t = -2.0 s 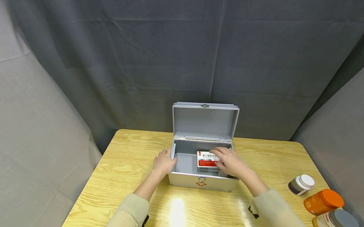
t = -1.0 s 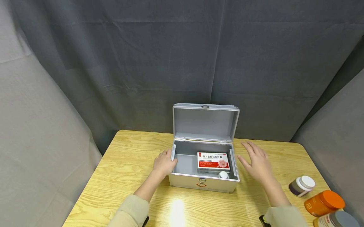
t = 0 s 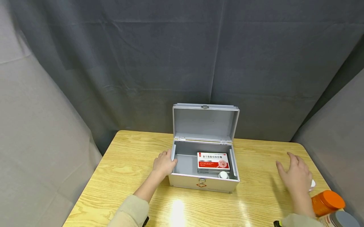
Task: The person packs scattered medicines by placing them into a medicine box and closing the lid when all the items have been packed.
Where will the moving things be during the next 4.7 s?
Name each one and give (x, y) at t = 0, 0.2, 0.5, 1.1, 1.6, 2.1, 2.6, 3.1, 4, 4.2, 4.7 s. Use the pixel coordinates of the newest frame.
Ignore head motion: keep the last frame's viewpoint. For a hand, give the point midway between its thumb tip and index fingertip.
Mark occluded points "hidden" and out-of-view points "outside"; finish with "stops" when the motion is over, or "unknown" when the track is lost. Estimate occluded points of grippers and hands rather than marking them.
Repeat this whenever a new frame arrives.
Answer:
dark medicine bottle with white cap: (303, 186) (303, 186) (303, 186) (301, 186) (301, 186) (299, 185) (295, 185) (283, 177) (263, 161) (258, 158) (240, 153)
right hand: (285, 155) (291, 158) (296, 164) (301, 171) (303, 176) (303, 178) (299, 177) (289, 170) (269, 153) (263, 151) (247, 147)

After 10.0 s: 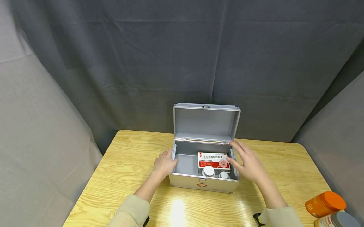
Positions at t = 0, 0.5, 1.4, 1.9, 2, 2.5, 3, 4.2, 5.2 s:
orange medicine bottle: (325, 204) (325, 204) (325, 204) (325, 204) (325, 204) (324, 204) (323, 203) (309, 193) (286, 168)

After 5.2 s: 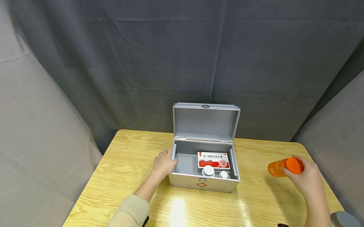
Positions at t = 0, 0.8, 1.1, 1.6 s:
orange medicine bottle: (286, 167) (256, 152) (246, 148) hidden
right hand: (290, 162) (263, 149) (251, 146) unknown

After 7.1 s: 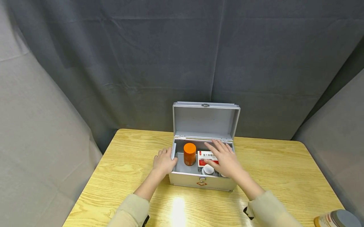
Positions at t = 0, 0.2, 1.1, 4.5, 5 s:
right hand: (210, 151) (216, 151) (252, 152) unknown

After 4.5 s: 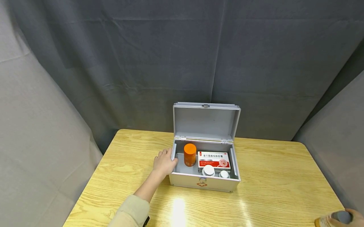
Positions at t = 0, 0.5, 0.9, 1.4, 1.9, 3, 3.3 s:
amber bottle with gray cap: hidden hidden hidden (319, 204) (302, 189) (280, 164) (272, 158)

